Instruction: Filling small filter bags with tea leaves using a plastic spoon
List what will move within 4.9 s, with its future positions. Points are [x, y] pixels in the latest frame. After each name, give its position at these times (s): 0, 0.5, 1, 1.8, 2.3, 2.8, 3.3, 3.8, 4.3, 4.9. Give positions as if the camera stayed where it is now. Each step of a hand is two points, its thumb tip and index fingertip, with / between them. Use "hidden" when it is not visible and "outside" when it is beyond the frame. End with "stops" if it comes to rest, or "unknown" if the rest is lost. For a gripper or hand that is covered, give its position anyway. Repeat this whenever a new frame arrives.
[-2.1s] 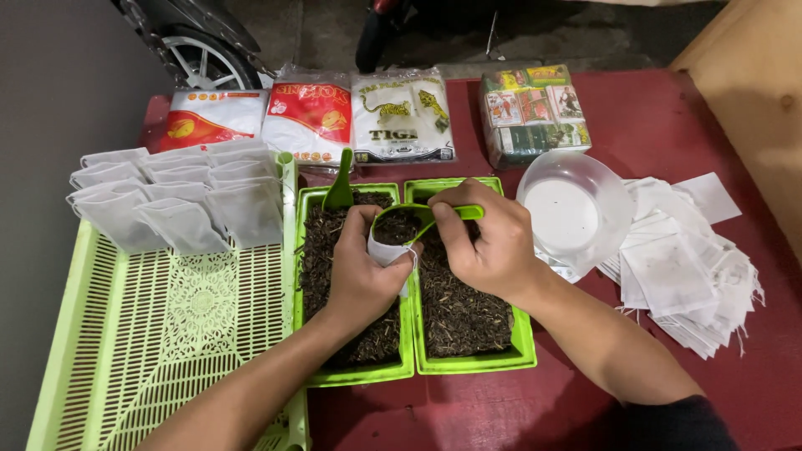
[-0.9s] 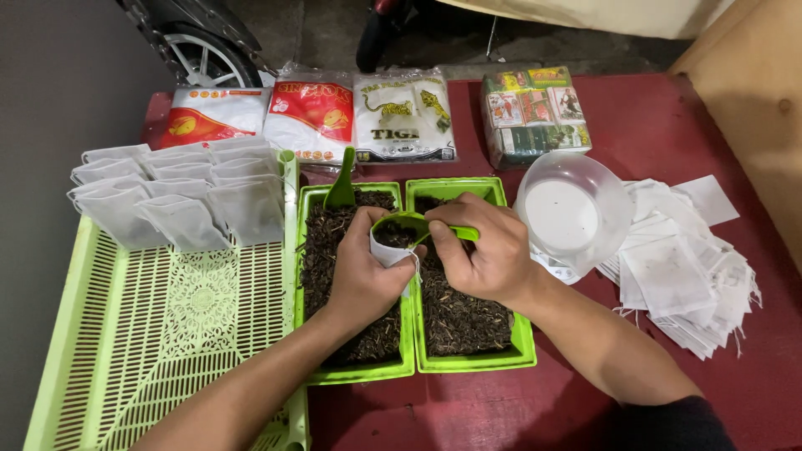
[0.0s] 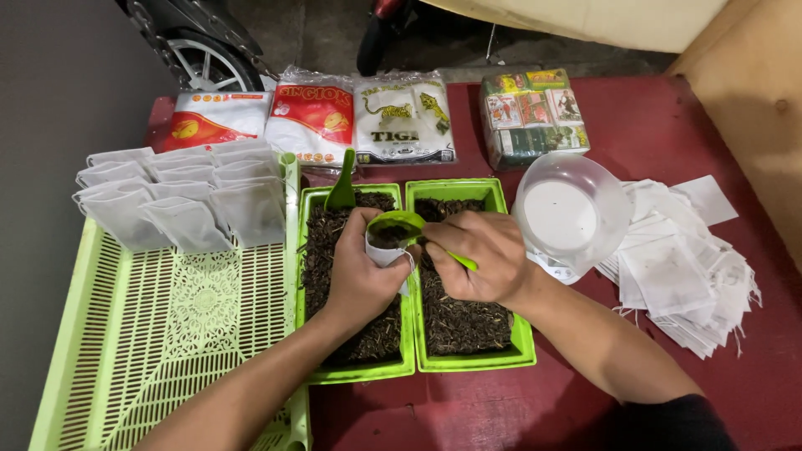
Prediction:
green plastic spoon: [420, 234] [422, 233] [460, 188] [474, 209] [479, 199] [474, 207] [461, 211] [454, 219] [454, 222] [467, 214]
right hand: [433, 241]/[419, 234] [437, 252]/[422, 245] [490, 170]/[473, 181] [474, 195]/[472, 186] [484, 194]/[481, 181] [474, 197]/[485, 193] [463, 200]/[470, 198] [453, 203]/[458, 214] [455, 200]/[460, 222] [476, 177]/[477, 196]

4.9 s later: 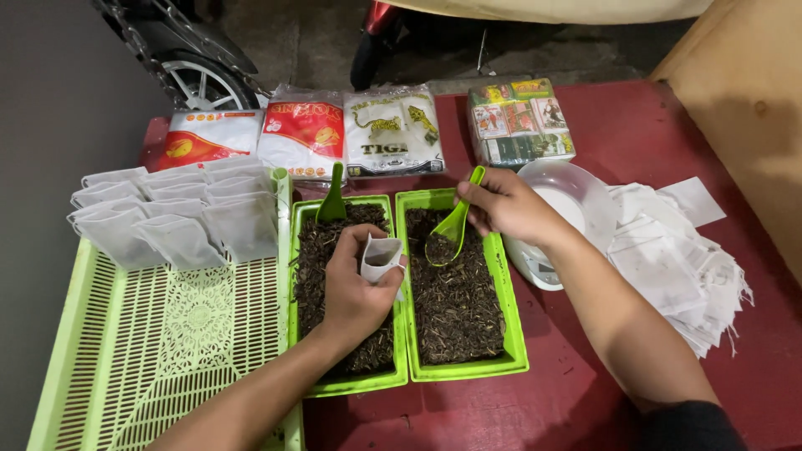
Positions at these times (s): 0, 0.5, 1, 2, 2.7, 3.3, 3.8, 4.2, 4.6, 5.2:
green plastic spoon: [455, 223] [460, 219] [465, 208] [417, 212] [414, 214] [416, 216] [414, 223] [413, 225] [407, 234] [405, 240]
right hand: [462, 187]/[464, 205] [465, 178]/[465, 195] [480, 164]/[475, 180] [430, 174]/[423, 195] [427, 184]/[424, 202] [437, 189]/[435, 208] [432, 199]/[429, 214] [431, 201]/[424, 218] [421, 210]/[419, 225] [417, 219]/[411, 232]

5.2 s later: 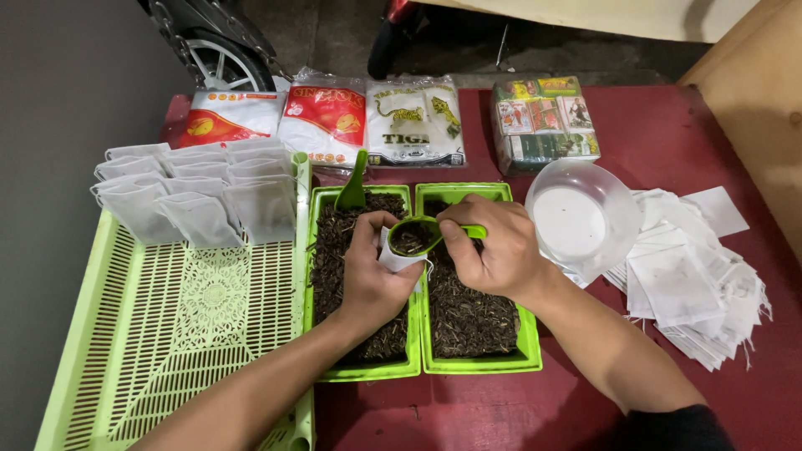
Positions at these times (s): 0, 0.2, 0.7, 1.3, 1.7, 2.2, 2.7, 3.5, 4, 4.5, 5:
white mesh filter bag: [397, 258] [397, 259] [398, 259] [401, 256] [401, 255] [400, 254] [400, 251] [406, 254] [407, 254] [433, 249] [440, 235]
green plastic spoon: [434, 233] [433, 234] [434, 235] [441, 232] [443, 233] [444, 238] [450, 234] [480, 225] [489, 229] stops
left hand: [418, 253]/[396, 223] [420, 254]/[396, 226] [421, 254]/[396, 223] [420, 256]/[396, 224] [418, 252]/[396, 224] [420, 255]/[395, 223] [422, 253]/[396, 222] [429, 260]/[403, 228] [427, 260]/[402, 226] [449, 279]/[415, 219] [452, 266]/[443, 248]
right hand: [448, 212]/[440, 226] [450, 217]/[442, 226] [449, 228]/[438, 228] [460, 232]/[445, 227] [455, 239]/[445, 235] [453, 259]/[443, 246] [465, 257]/[459, 248] [489, 217]/[501, 202] [427, 295]/[423, 241] [446, 233]/[442, 224] [479, 216]/[478, 203]

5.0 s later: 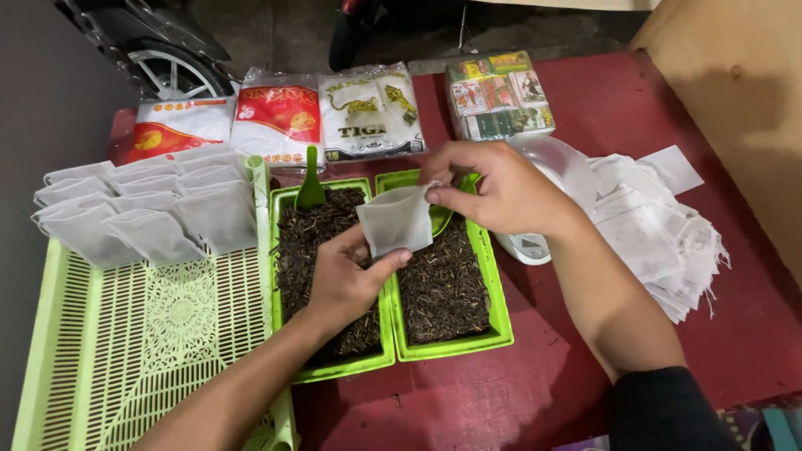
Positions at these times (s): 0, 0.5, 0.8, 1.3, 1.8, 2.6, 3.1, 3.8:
white mesh filter bag: [396, 220] [394, 215] [391, 214] [384, 217] [380, 212] [381, 201] [435, 188] [543, 179]
left hand: [413, 250]/[403, 233] [400, 248]/[373, 207] [410, 253]/[382, 203] [409, 252]/[378, 202] [400, 245]/[384, 214] [389, 229]/[388, 215] [439, 218]/[434, 200] [534, 201]/[533, 185]
right hand: [430, 197]/[427, 184] [417, 207]/[415, 195] [416, 205]/[413, 198] [405, 211]/[387, 181] [402, 207]/[380, 161] [399, 234]/[392, 214] [464, 207]/[464, 188] [578, 275]/[568, 267]

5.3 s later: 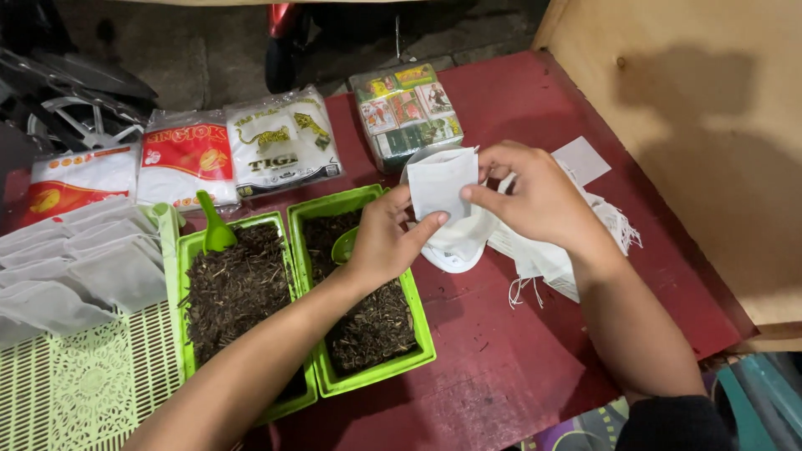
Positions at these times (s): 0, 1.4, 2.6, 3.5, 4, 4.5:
white mesh filter bag: [444, 185] [452, 170] [441, 172] stops
left hand: [452, 213]/[443, 194] [457, 192]/[441, 175] [427, 189]/[419, 175] [432, 197]/[426, 163] [432, 193]/[422, 150] [432, 183]/[412, 124]
right hand: [466, 196]/[471, 178] [472, 168]/[477, 172] [479, 172]/[468, 157] [455, 176]/[454, 166] [432, 152]/[430, 138] [448, 162]/[450, 157]

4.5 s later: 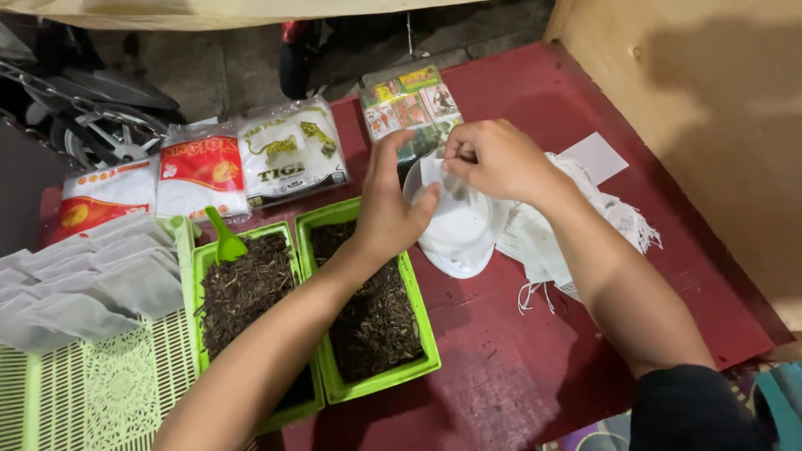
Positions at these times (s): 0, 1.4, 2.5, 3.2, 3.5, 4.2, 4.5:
white mesh filter bag: [440, 179] [272, 274] [267, 283] [71, 348] [32, 346] outside outside
left hand: [435, 190]/[412, 132] [297, 299]/[287, 291] [265, 313]/[265, 284] [83, 385]/[77, 363] [33, 378]/[20, 358] [64, 397]/[28, 366] [82, 375]/[36, 368]
right hand: [450, 168]/[453, 162] [291, 274]/[298, 269] [265, 291]/[279, 285] [58, 357]/[49, 339] [29, 355]/[18, 342] [15, 347]/[6, 346] [5, 351]/outside

